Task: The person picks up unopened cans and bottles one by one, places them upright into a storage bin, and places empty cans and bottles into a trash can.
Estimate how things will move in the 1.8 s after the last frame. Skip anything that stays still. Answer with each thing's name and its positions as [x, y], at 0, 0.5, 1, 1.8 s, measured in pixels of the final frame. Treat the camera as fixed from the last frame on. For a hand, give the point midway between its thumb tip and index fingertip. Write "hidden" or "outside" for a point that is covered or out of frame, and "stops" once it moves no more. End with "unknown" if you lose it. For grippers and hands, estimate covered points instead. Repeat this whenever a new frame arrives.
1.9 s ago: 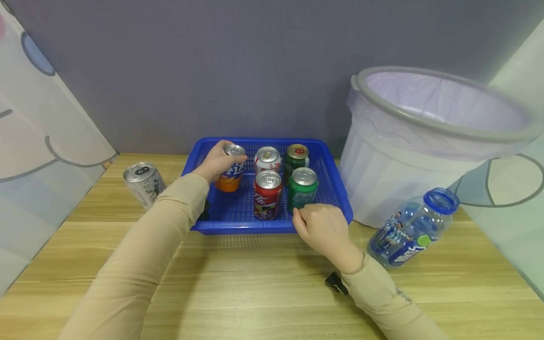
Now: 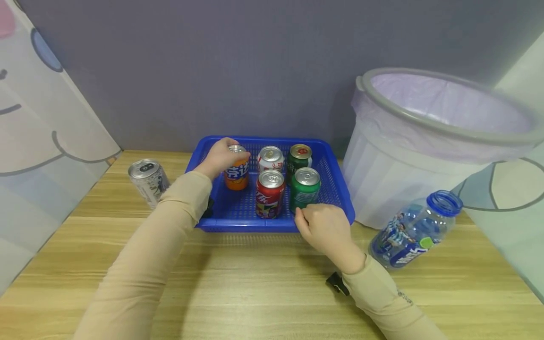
left hand: [239, 148] [239, 142] [235, 135] [234, 112]

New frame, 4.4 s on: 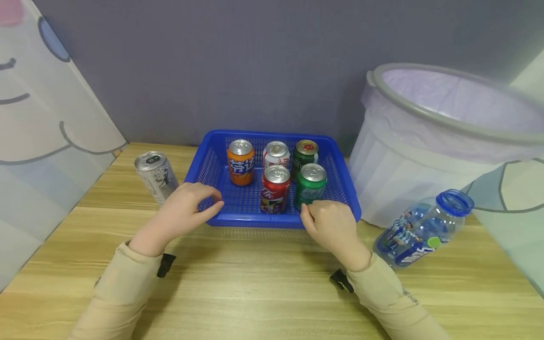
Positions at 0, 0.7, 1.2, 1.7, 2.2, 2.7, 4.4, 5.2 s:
left hand: [217, 205] [198, 193] [158, 171] [132, 155] [137, 157] [148, 163] [158, 169] [157, 169]

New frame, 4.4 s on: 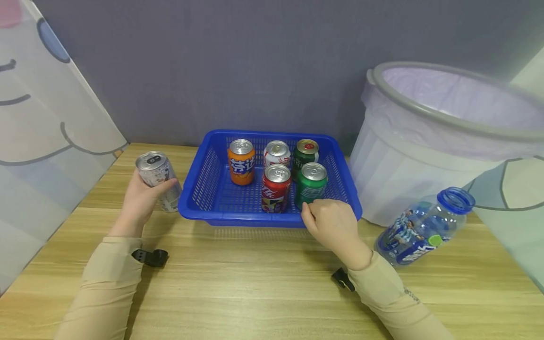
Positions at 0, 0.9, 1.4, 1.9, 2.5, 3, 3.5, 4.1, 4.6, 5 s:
tall silver can: [160, 180] [158, 181] [154, 178] [153, 176] [147, 169] [144, 166] [146, 165] [161, 167] [181, 172] [193, 176]
left hand: [159, 169] [157, 169] [155, 164] [154, 162] [147, 154] [145, 152] [150, 152] [167, 159] [183, 164] [193, 167]

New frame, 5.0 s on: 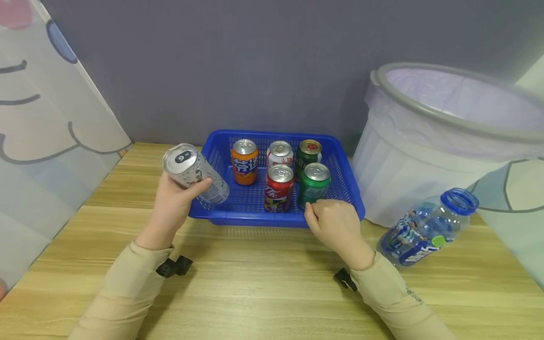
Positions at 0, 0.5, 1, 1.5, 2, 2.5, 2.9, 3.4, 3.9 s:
tall silver can: [198, 175] [203, 178] [209, 179] [223, 178] [228, 180] [230, 182] [234, 183] [239, 182] [241, 181]
left hand: [197, 167] [203, 168] [212, 170] [225, 168] [231, 169] [234, 173] [239, 176] [244, 172] [245, 170]

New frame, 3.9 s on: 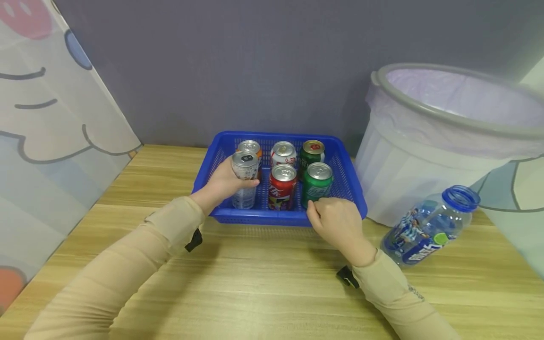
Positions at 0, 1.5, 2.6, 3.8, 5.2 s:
left hand: [249, 170] [238, 164] [243, 181] [251, 203] [251, 202]

